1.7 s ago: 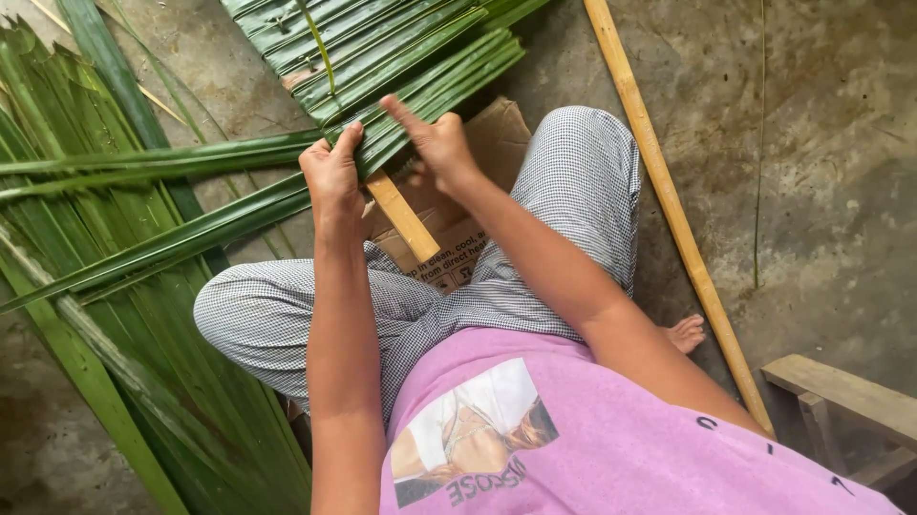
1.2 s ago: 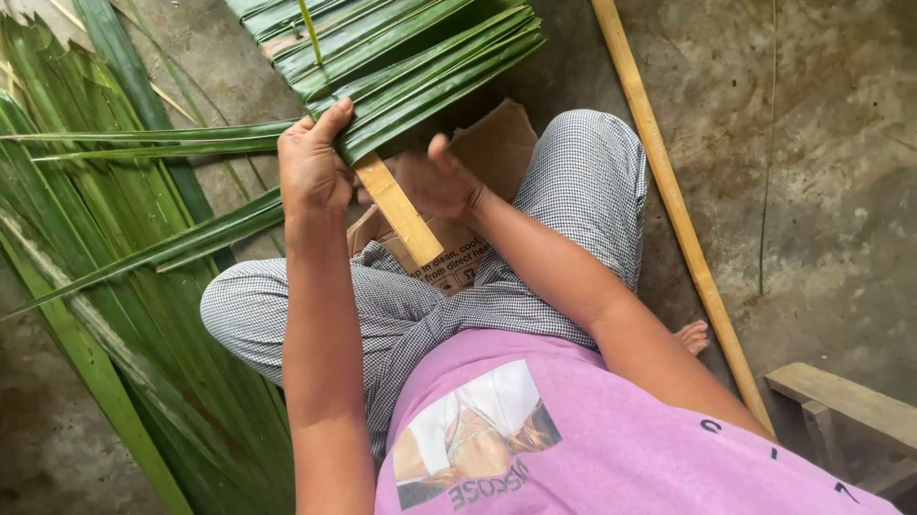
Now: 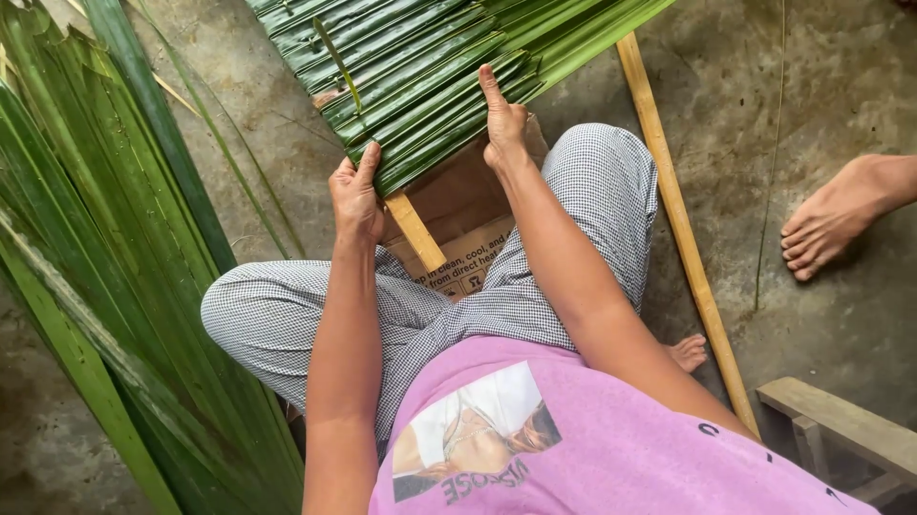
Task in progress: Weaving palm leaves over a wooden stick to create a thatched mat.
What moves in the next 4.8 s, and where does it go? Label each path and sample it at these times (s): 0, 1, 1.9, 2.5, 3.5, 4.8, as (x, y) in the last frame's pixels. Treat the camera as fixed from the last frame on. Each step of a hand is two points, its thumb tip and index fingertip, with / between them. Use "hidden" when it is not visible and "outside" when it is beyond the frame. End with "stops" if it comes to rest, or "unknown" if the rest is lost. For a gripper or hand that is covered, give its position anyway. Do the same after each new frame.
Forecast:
woven palm leaf mat on a wooden stick: (390, 50) (386, 24) (386, 24) (386, 24) (386, 24) (391, 50)
bunch of long green palm leaflets: (451, 114) (469, 141) (470, 137) (469, 134) (464, 125) (456, 126)
left hand: (372, 150)/(376, 150) (358, 151)/(372, 156) (355, 160)/(368, 151) (356, 160)/(367, 160) (348, 154)/(364, 164) (349, 150)/(362, 162)
right hand: (483, 71)/(502, 112) (496, 106)/(518, 138) (501, 100)/(509, 131) (504, 93)/(504, 126) (493, 84)/(491, 112) (492, 82)/(492, 118)

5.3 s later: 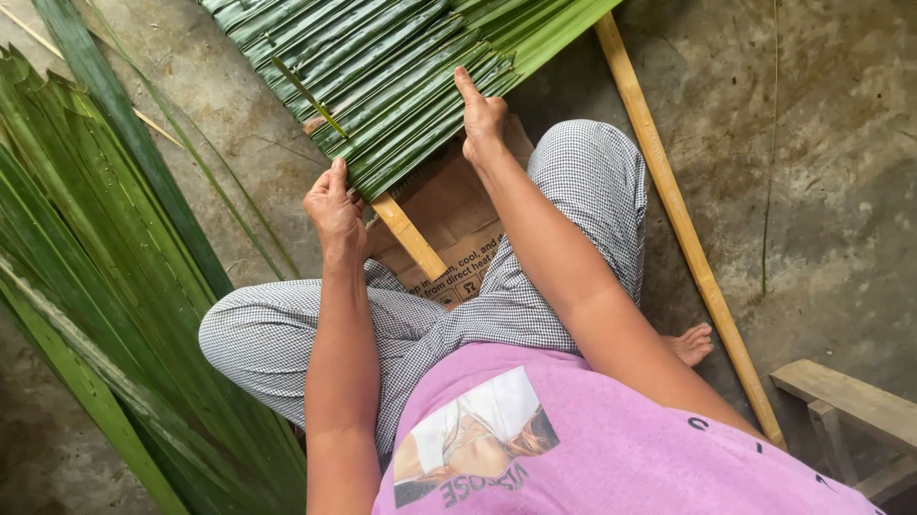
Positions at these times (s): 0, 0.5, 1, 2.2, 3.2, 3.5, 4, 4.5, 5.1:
woven palm leaf mat on a wooden stick: (361, 60) (358, 58) (371, 58) (387, 74) (374, 46) (372, 40) (362, 22) (365, 13) (373, 4)
bunch of long green palm leaflets: (433, 126) (430, 128) (438, 120) (447, 119) (454, 122) (456, 124) (456, 117) stops
left hand: (337, 162)/(349, 170) (339, 163)/(345, 166) (345, 170)/(355, 176) (389, 240)/(383, 240) (313, 231)/(312, 240) (365, 257)/(362, 253) (370, 265)/(350, 251) (299, 174)/(317, 202) (300, 110)/(341, 82)
right hand: (460, 68)/(469, 108) (443, 83)/(462, 117) (389, 135)/(402, 144) (397, 135)/(407, 139) (395, 131)/(408, 141) (396, 132)/(409, 142) (394, 129)/(407, 141) (392, 125)/(407, 140) (395, 129)/(392, 132)

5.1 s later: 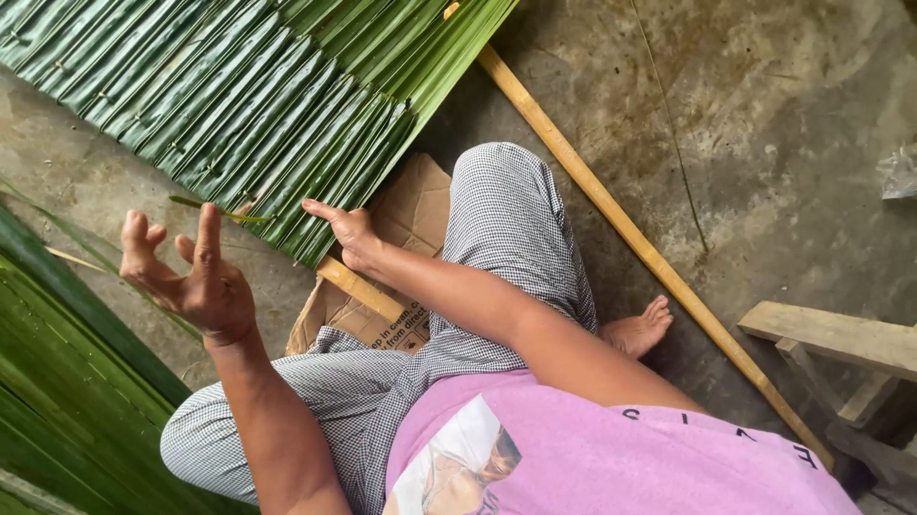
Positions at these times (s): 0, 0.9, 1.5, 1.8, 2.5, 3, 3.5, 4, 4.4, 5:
woven palm leaf mat on a wooden stick: (251, 97) (253, 88) (256, 90) (256, 91) (258, 89) (261, 116) (281, 136) (279, 131) (268, 120) (257, 113)
thin green stitching strip: (222, 213) (193, 216) (209, 224) (224, 220) (272, 213) (245, 214) (267, 221) (270, 220) (273, 221) (288, 222)
left hand: (181, 236)/(212, 200) (172, 238)/(194, 216) (163, 244)/(144, 232) (187, 222)/(175, 214) (255, 216)/(248, 196) (241, 211)/(224, 204) (269, 221)/(263, 215) (270, 220)/(267, 215) (267, 225)/(267, 218) (282, 225)/(282, 218)
right hand: (304, 206)/(305, 208) (308, 205)/(308, 207) (306, 206)/(307, 209) (308, 205)/(307, 207) (298, 196)/(324, 204) stops

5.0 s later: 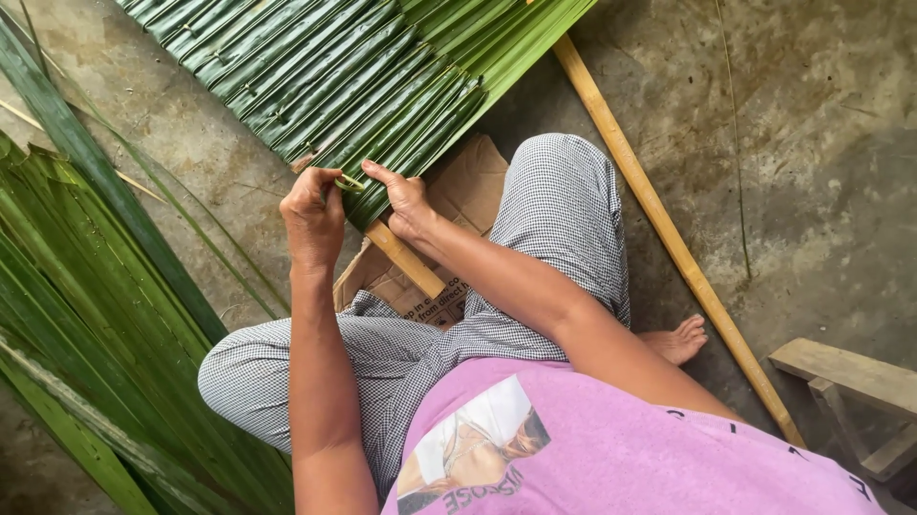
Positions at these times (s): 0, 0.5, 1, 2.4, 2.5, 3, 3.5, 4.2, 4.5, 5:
woven palm leaf mat on a wooden stick: (327, 74) (321, 72) (315, 63) (322, 42) (326, 43) (324, 39) (323, 39) (324, 26) (320, 41) (334, 84)
thin green stitching strip: (348, 180) (349, 183) (342, 177) (325, 161) stops
left hand: (340, 183)/(342, 176) (336, 189)/(340, 181) (337, 183)/(333, 179) (336, 226)/(332, 219) (309, 219)/(321, 209) (344, 218)/(336, 205) (345, 207)/(335, 200) (369, 201)/(358, 202) (371, 207)/(360, 208) (373, 196)/(369, 200)
right hand: (367, 163)/(378, 168) (365, 165)/(382, 174) (363, 163)/(374, 169) (354, 140)/(370, 156) (351, 141)/(368, 160) (348, 142)/(362, 159) (347, 147)/(361, 163) (348, 143)/(364, 163) (349, 148)/(363, 166) (351, 147)/(367, 156)

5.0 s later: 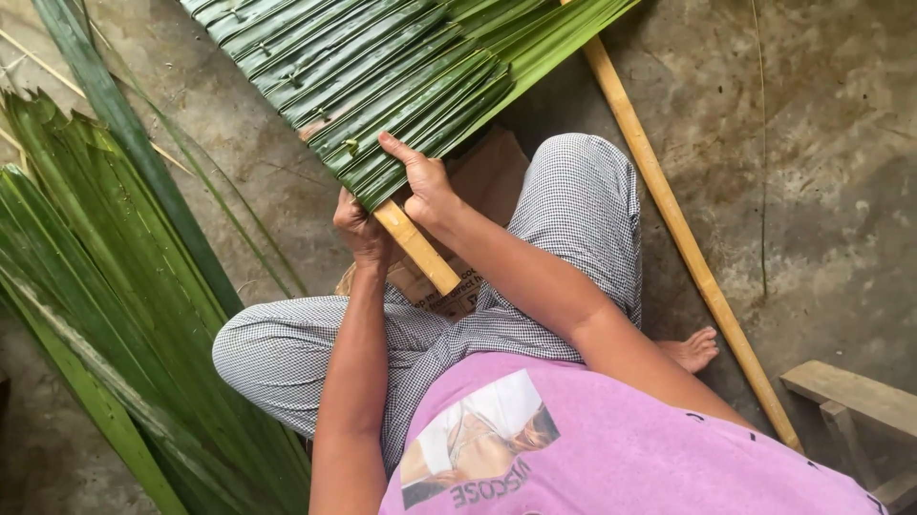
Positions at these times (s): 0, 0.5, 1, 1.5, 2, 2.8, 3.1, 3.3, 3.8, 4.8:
woven palm leaf mat on a wooden stick: (365, 69) (363, 59) (362, 47) (358, 23) (355, 11) (361, 22) (352, 27) (351, 21) (352, 17) (355, 51)
bunch of long green palm leaflets: (447, 119) (445, 120) (450, 126) (446, 127) (445, 131) (448, 138) (442, 142) (440, 138) (439, 138) (420, 118)
thin green stitching strip: (350, 146) (350, 144) (351, 144) (350, 145) (355, 157) (361, 158) (359, 158) (360, 157) (362, 161) (364, 174)
left hand: (396, 184)/(390, 189) (392, 183)/(396, 188) (403, 189)/(391, 185) (395, 179)/(387, 178) (377, 179)/(370, 174) (348, 161)/(352, 157) (351, 162)/(353, 159) (356, 165)/(360, 161) (363, 173)/(366, 170) (390, 191)/(394, 187)
right hand: (377, 134)/(391, 144) (375, 133)/(390, 147) (375, 133)/(390, 148) (371, 139)/(388, 157) (369, 145)/(385, 165) (371, 155)/(384, 172) (377, 149)/(366, 186) (370, 150)/(388, 186) (367, 157)/(375, 190) (324, 123)/(369, 164)

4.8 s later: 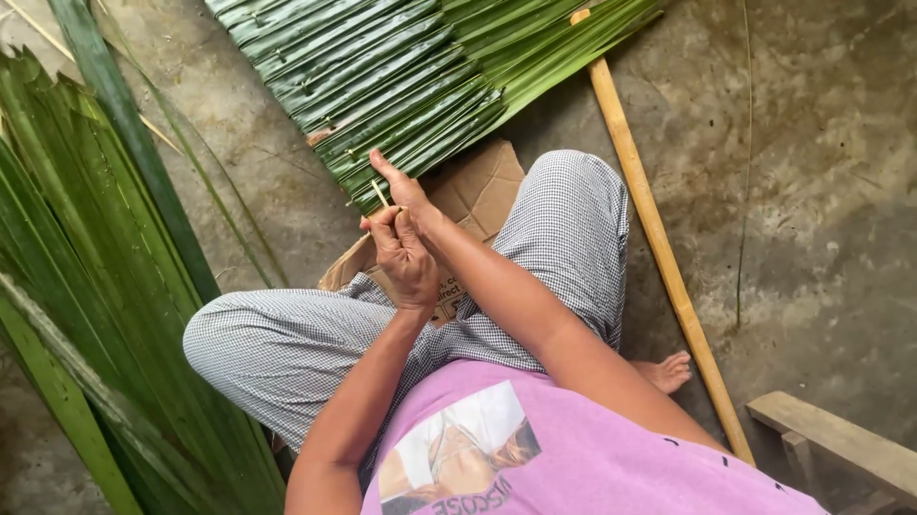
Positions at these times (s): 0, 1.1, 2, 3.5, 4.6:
woven palm leaf mat on a wooden stick: (380, 69) (355, 42) (353, 20) (362, 52) (366, 23)
left hand: (403, 211)/(407, 208) (351, 232)/(365, 230) (354, 213)/(364, 234) (377, 216)/(384, 221) (377, 217)/(383, 229)
right hand: (343, 138)/(379, 179) (395, 149)/(398, 182) (440, 111)/(446, 133) (445, 100)/(456, 112) (446, 80)/(454, 122)

